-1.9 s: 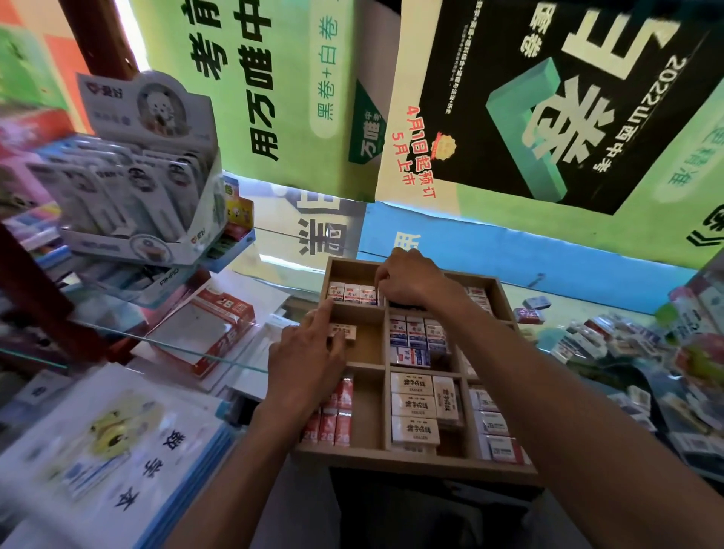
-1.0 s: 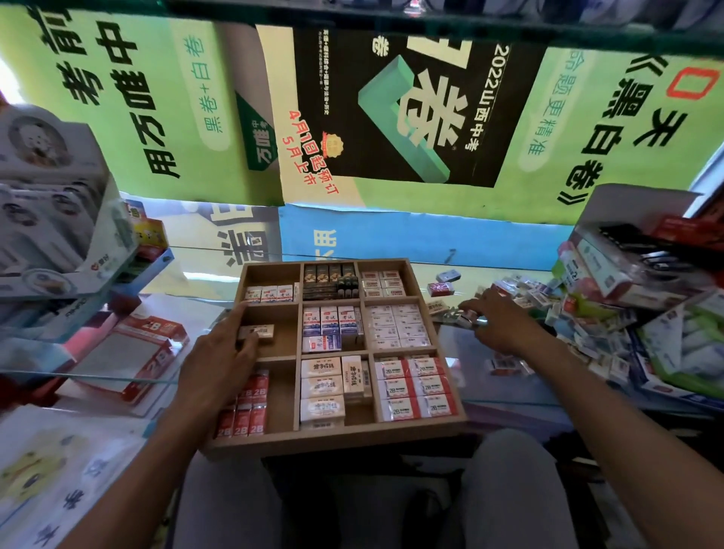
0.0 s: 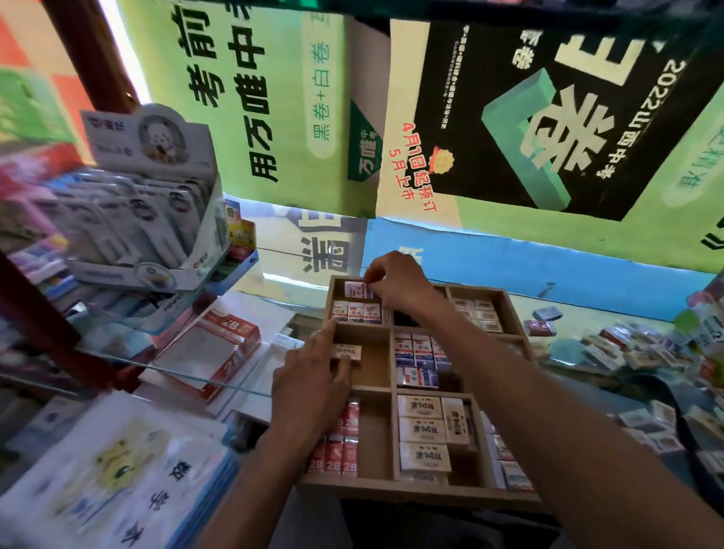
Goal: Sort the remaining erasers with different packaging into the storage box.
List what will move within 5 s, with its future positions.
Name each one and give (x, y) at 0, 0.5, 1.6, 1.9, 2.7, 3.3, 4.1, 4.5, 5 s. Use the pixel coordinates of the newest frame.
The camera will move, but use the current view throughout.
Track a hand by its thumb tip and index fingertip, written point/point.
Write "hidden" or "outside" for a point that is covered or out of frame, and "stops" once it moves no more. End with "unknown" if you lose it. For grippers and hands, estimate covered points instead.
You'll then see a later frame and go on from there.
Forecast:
red 2B eraser: (632, 438) (632, 438) (632, 438) (632, 438) (490, 451) (375, 428) (369, 426) (365, 417) (354, 411)
left hand: (344, 347)/(329, 309) (346, 349)/(328, 310) (351, 351)/(339, 316) (352, 354)/(346, 325) (335, 342)/(336, 316) (326, 345)/(331, 317) (325, 347)/(327, 314) (326, 347)/(330, 315) (336, 348)/(333, 318)
right hand: (374, 286)/(364, 283) (368, 296)/(358, 294) (618, 356)/(604, 341) (661, 451)/(641, 418) (504, 448)/(494, 420) (372, 413)/(369, 403) (370, 445)/(361, 415) (365, 427)/(365, 401) (625, 432)/(629, 406)

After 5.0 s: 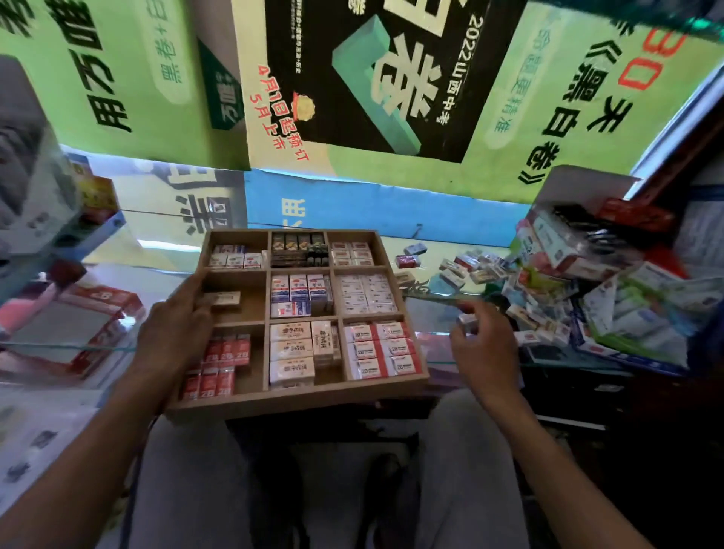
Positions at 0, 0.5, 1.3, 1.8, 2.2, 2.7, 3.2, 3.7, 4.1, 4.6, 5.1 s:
red 2B eraser: (467, 320) (465, 320) (250, 355) (227, 351) (242, 348) (257, 337) stops
white eraser with red-framed label: hidden hidden (511, 338) (511, 338) (511, 338) (527, 340) (496, 337) (368, 250) (346, 256) (346, 247) (359, 233)
left hand: (210, 292)/(206, 266) (215, 290)/(211, 265) (210, 290)/(206, 264) (209, 290)/(205, 264) (214, 291)/(207, 267) (225, 298)/(213, 275) (228, 295)/(216, 271) (223, 292)/(212, 266) stops
right hand: (459, 326)/(462, 307) (450, 326)/(462, 310) (254, 378)/(252, 351) (238, 361)/(242, 350) (262, 341)/(262, 332) (513, 355)/(521, 334) (476, 342)/(481, 329) (370, 255)/(373, 247) (352, 259)/(347, 261) (343, 264)/(346, 262) (366, 240)/(365, 239)

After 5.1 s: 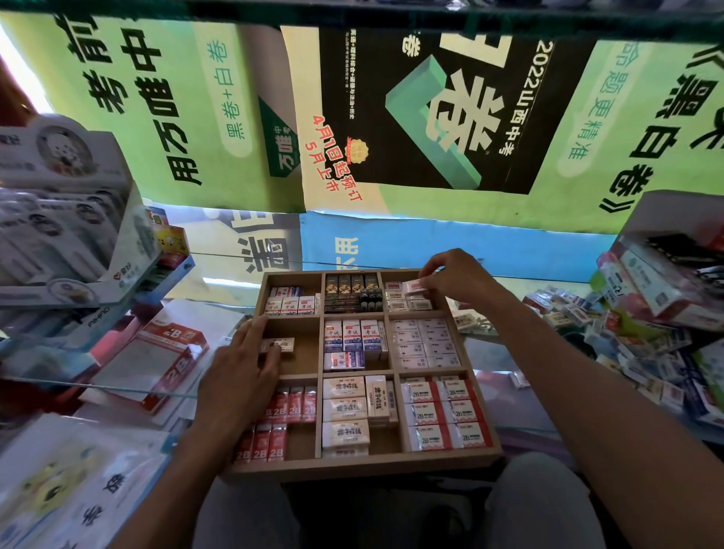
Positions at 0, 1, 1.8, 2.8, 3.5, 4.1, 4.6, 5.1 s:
wooden compartment storage box: (356, 354) (356, 354) (355, 355) (338, 369) (330, 372) (318, 363) (320, 356) (320, 356)
white eraser with red-framed label: (415, 285) (416, 290) (431, 344) stops
white eraser with red-framed label: (556, 403) (556, 403) (556, 403) (556, 403) (556, 403) (526, 385) (444, 346) (434, 367)
left hand: (275, 344)/(264, 314) (276, 344)/(264, 314) (275, 347)/(268, 327) (323, 443)/(324, 419) (276, 415)/(288, 385) (383, 412)/(375, 369) (420, 413)/(398, 384) (418, 414)/(397, 379)
right hand: (421, 282)/(420, 281) (427, 304)/(419, 303) (426, 306)/(421, 307) (432, 352)/(436, 356) (425, 378)/(423, 377) (516, 394)/(506, 360) (436, 360)/(449, 353) (480, 341)/(475, 330)

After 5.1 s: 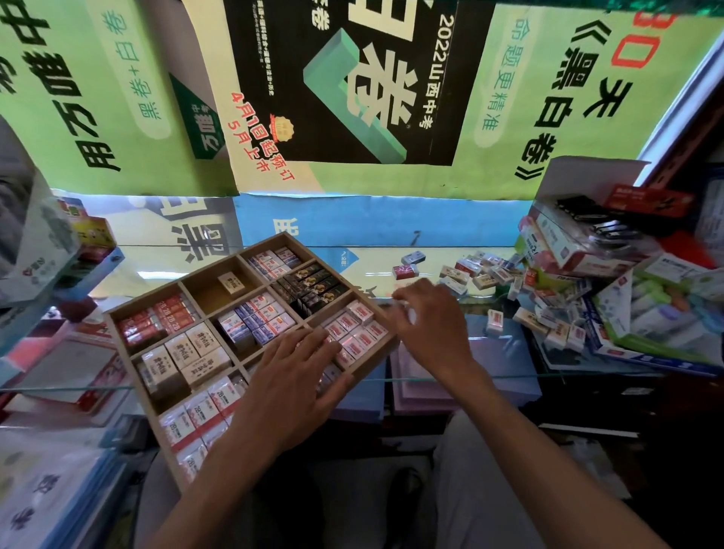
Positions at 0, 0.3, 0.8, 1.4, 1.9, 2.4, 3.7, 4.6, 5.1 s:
white eraser with red-framed label: (494, 320) (494, 322) (393, 320) (374, 325) stops
tan eraser: (531, 320) (531, 320) (531, 320) (531, 320) (523, 315) (495, 317) (207, 288) (221, 287) (221, 287)
left hand: (351, 375)/(335, 348) (353, 375)/(336, 349) (352, 371)/(326, 319) (353, 371)/(319, 313) (356, 368)/(322, 312) (354, 366)/(319, 311) (230, 342)/(225, 320) (235, 344)/(221, 323) (235, 345)/(219, 323)
right hand: (409, 304)/(407, 296) (498, 337)/(480, 321) (396, 332)/(394, 321) (378, 316)/(381, 315) (509, 340)/(500, 322) (496, 323)/(495, 323) (210, 283)/(213, 279) (424, 311)/(398, 295) (427, 316)/(407, 300)

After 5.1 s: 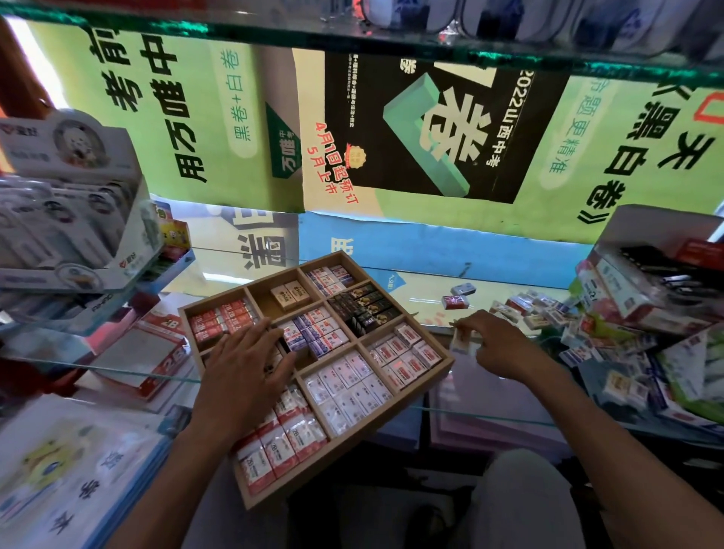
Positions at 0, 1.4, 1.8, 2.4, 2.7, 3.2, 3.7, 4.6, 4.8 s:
tan eraser: (462, 337) (279, 300) (269, 303) stops
tan eraser: hidden hidden hidden hidden hidden (484, 326) (460, 301) (260, 294) (260, 293)
right hand: (476, 349)/(456, 330) (275, 303)/(281, 298) (267, 302)/(269, 309) (288, 281)/(288, 300) (470, 304)/(468, 292) (478, 328)/(483, 328) (447, 305)/(455, 296) (266, 296)/(252, 295) (264, 295)/(250, 291)

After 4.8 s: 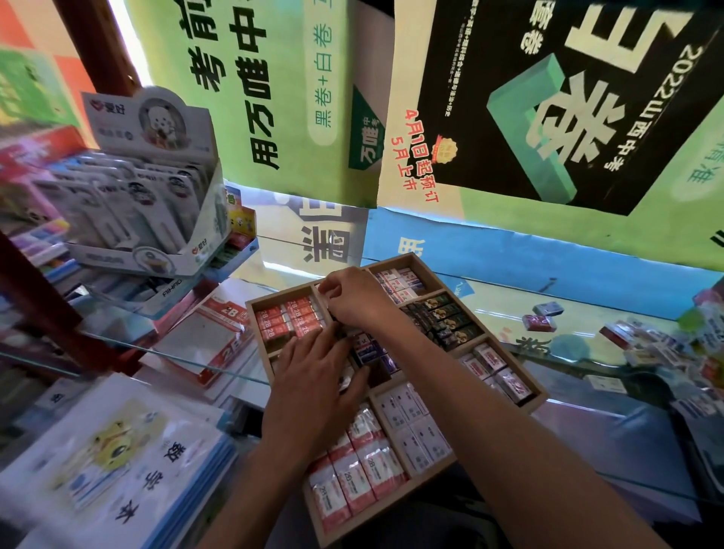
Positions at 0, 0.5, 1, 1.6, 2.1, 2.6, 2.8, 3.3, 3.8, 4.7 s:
tan eraser: outside outside outside outside outside outside (690, 480) (511, 358) (335, 294) (347, 308)
left hand: (366, 366)/(355, 334) (367, 366)/(356, 335) (370, 370)/(350, 341) (373, 374)/(352, 348) (372, 374)/(352, 343) (373, 375)/(353, 342) (375, 375)/(353, 342) (373, 370)/(354, 343) (365, 365)/(356, 338) (376, 377)/(352, 347)
right hand: (333, 296)/(318, 291) (333, 310)/(317, 297) (475, 318)/(458, 312) (676, 437)/(711, 432) (682, 456)/(688, 415) (604, 430)/(606, 423) (585, 431)/(589, 412) (458, 328)/(465, 319) (338, 291)/(343, 292) (621, 385)/(616, 349)

